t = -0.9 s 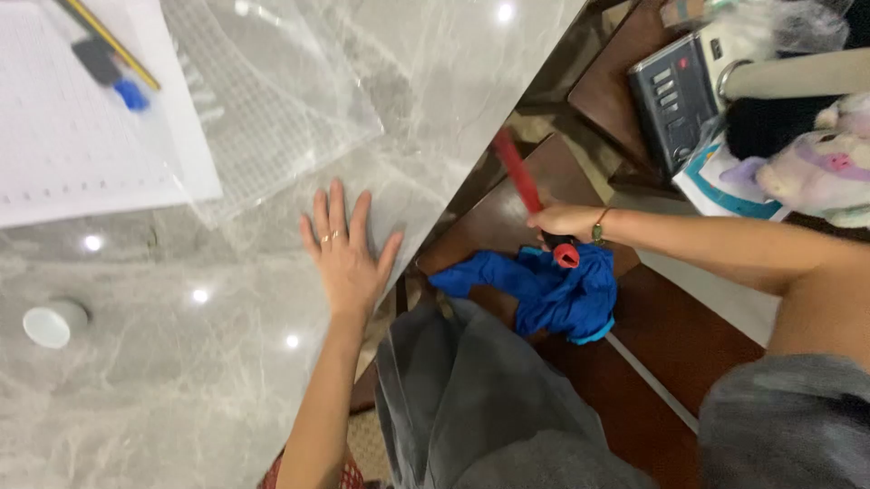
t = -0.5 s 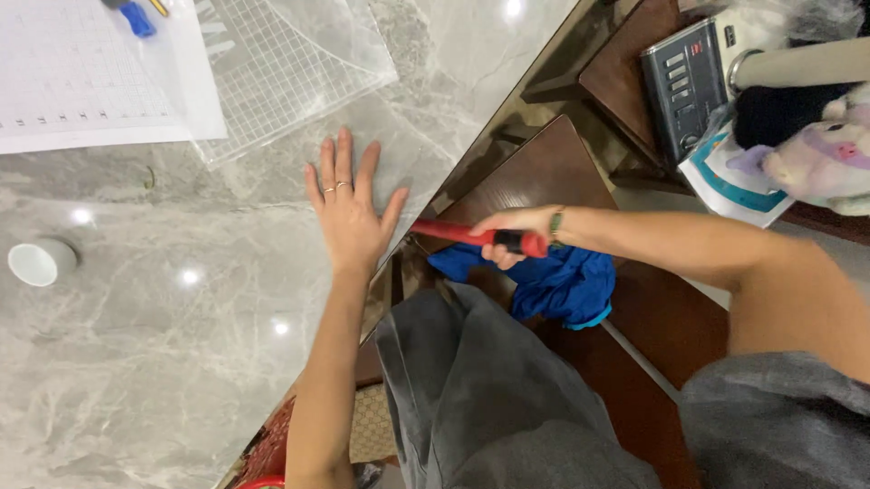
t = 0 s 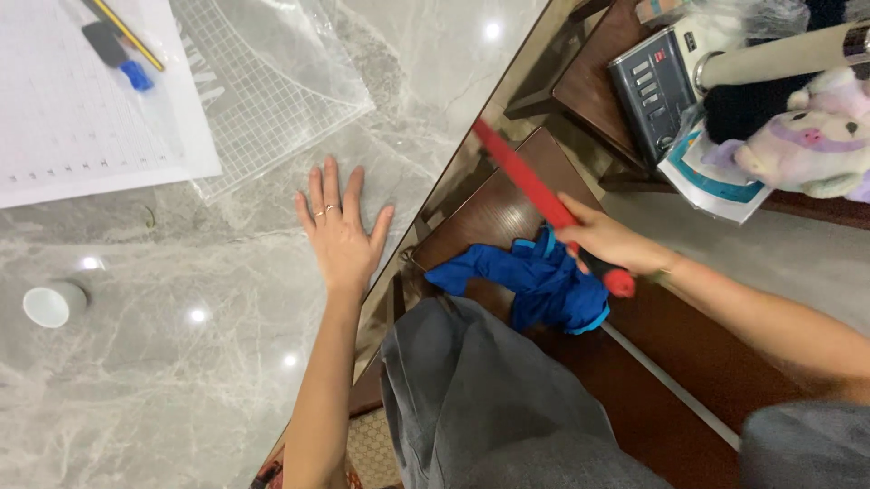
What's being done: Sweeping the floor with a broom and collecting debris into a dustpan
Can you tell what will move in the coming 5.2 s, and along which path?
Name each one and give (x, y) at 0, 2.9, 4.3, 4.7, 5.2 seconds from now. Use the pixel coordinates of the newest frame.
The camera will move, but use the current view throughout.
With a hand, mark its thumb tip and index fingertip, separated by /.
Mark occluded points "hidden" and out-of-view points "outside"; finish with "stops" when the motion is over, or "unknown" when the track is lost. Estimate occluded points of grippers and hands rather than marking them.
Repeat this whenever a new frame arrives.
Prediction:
red-handled broom: (527, 181) (466, 233) (481, 275) (467, 349) (506, 465)
dark wooden chair: (612, 326) (627, 367) (662, 289) stops
left hand: (395, 207)/(361, 172) (439, 264)/(452, 256) (467, 305)/(466, 296) (431, 383)/(456, 378) (442, 384)/(467, 369)
right hand: (556, 237)/(560, 194) outside (801, 380)/(828, 374) (485, 418)/(460, 411) outside

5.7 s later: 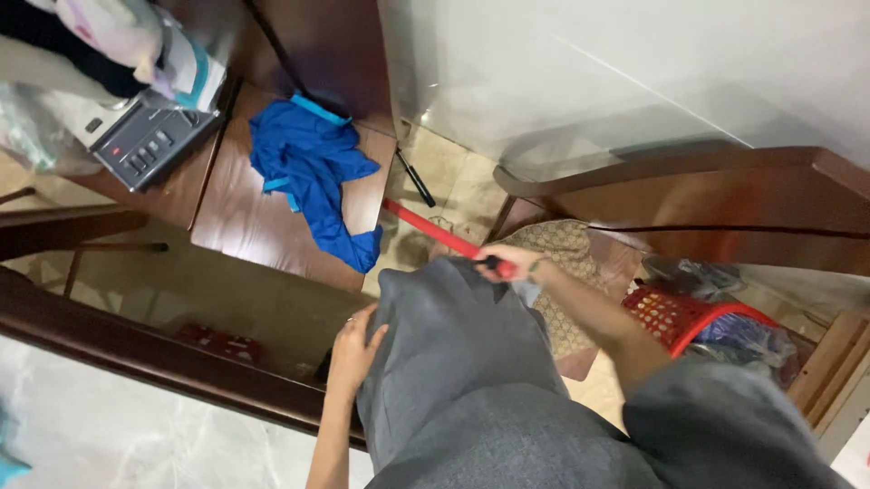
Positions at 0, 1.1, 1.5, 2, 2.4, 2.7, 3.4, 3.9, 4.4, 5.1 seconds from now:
red-handled broom: (432, 231) (405, 304) (432, 305) (393, 348) (386, 315) (400, 347) (392, 374) (463, 393) (450, 425) (474, 410)
left hand: (386, 327)/(377, 306) (232, 273)/(242, 255) (250, 268)/(268, 253) (251, 264)/(269, 250) (261, 254)/(278, 243) (258, 257)/(275, 244) (301, 259)/(320, 253) (330, 285)/(349, 278) (328, 288)/(345, 282) (321, 276)/(338, 269)
right hand: (475, 258)/(478, 259) (399, 363)/(416, 342) (413, 336)/(410, 333) (383, 384)/(377, 383) (374, 365)/(371, 364) (386, 386)/(382, 389) (385, 419)/(378, 419) (442, 416)/(444, 415) (410, 458)/(417, 449) (428, 414)/(444, 417)

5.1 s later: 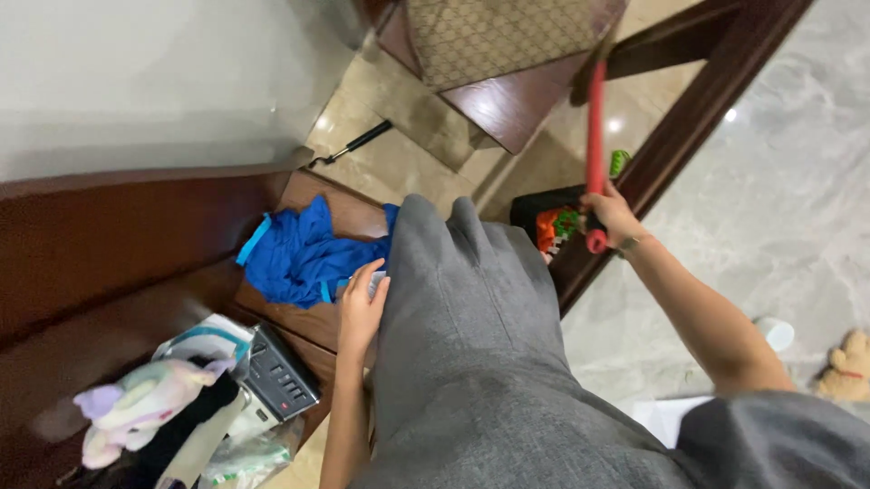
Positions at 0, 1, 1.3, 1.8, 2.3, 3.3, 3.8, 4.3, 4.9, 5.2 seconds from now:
red-handled broom: (595, 143) (394, 195) (473, 178) (395, 208) (470, 175) (475, 186) (508, 197) (586, 154) (661, 58) (674, 36)
dark wooden chair: (489, 48) (489, 48) (489, 48) (489, 48) (489, 48) (489, 48) (489, 48) (489, 48) (489, 48) outside
black selfie stick: (352, 144) (352, 144) (367, 128) outside stops
left hand: (385, 278)/(383, 261) (364, 309)/(360, 292) (357, 313)/(351, 298) (365, 310)/(362, 294) (361, 322)/(354, 306) (367, 320)/(362, 305) (361, 309)/(357, 292) (348, 273)/(343, 259) outside outside
right hand: (579, 198)/(594, 180) (425, 224)/(430, 207) (479, 220)/(497, 203) (451, 257)/(444, 230) (486, 220)/(496, 208) (488, 252)/(490, 228) (557, 234)/(550, 227) (637, 194)/(639, 189) (695, 68)/(696, 73) (698, 35)/(694, 43)

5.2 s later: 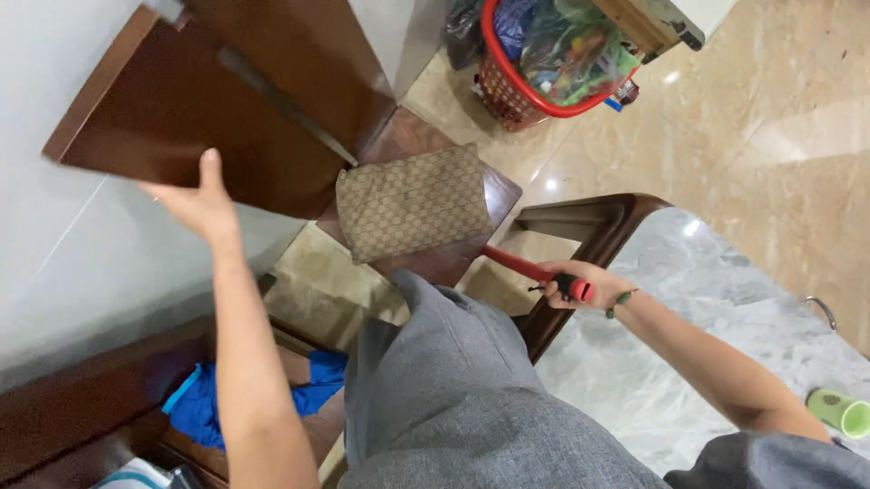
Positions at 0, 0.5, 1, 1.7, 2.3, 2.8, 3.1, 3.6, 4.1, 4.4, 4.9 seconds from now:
red-handled broom: (522, 266) (506, 266) (523, 263) (578, 231) (597, 209) (567, 186) (552, 196) (558, 149) (566, 70) (561, 91) (503, 107)
dark wooden chair: (313, 149) (333, 131) (331, 152) (309, 178) (297, 173) (292, 171) (297, 164) (296, 179) (305, 169) (323, 171) (323, 171)
left hand: (207, 153)/(134, 167) (224, 154)/(208, 152) (203, 181)/(166, 152) (176, 235)/(135, 212) (192, 219)/(157, 210) (191, 219)/(165, 237) (190, 202)/(165, 216) (191, 218)/(172, 254) (104, 159)/(105, 174) (89, 164)/(18, 256) (113, 106)/(32, 203)
right hand: (538, 269)/(537, 273) (505, 292)/(510, 295) (529, 288)/(535, 291) (615, 256)/(600, 258) (665, 243)/(647, 243) (616, 205)/(614, 214) (580, 217)/(580, 226) (586, 164)/(598, 176) (622, 76)/(627, 84) (609, 102)/(608, 102) (562, 74)/(538, 82)

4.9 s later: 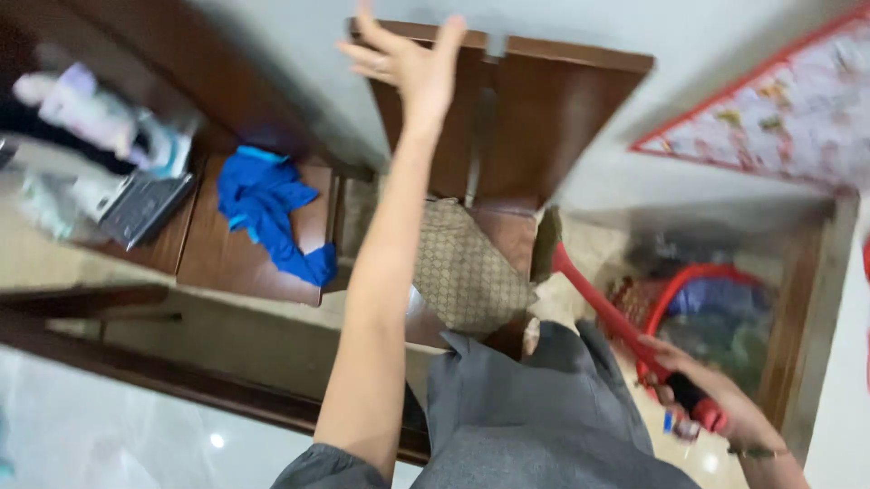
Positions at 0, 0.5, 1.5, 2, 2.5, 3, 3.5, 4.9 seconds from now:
red-handled broom: (608, 315) (635, 274) (600, 247) (592, 236) (597, 210) (546, 205) (548, 207) (575, 283)
left hand: (458, 27)/(362, 8) (491, 164)/(440, 151) (477, 473)/(446, 483) (471, 477)/(440, 482) (474, 478)/(447, 485) (475, 476)/(448, 482) (477, 474)/(450, 481) (584, 488)/outside
right hand: (663, 358)/(646, 337) (701, 270)/(671, 269) (637, 218)/(635, 220) (629, 201)/(627, 201) (616, 185)/(614, 187) (557, 184)/(560, 192) (553, 196)/(545, 205) (648, 272)/(610, 262)

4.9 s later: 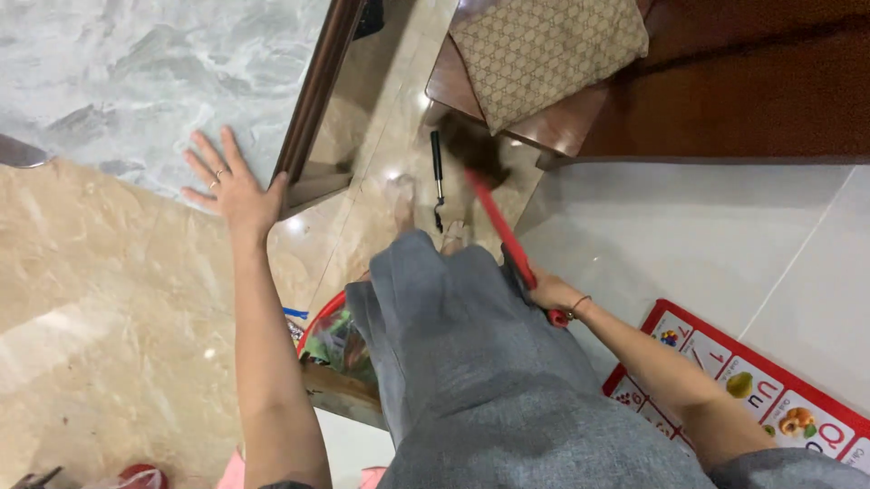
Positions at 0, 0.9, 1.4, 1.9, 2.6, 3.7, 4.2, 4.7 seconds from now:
red-handled broom: (499, 224) (421, 201) (426, 176) (396, 193) (540, 254) (567, 195) (562, 227) (503, 280)
left hand: (287, 180)/(223, 130) (288, 183)/(222, 135) (284, 186)/(220, 137) (288, 184)/(227, 135) (282, 185)/(225, 136) outside unknown
right hand: (508, 294)/(513, 264) (474, 244)/(460, 216) (489, 219)/(466, 185) (461, 230)/(446, 204) (586, 302)/(588, 272) (558, 229)/(555, 223) (528, 252)/(525, 252) (475, 282)/(467, 279)

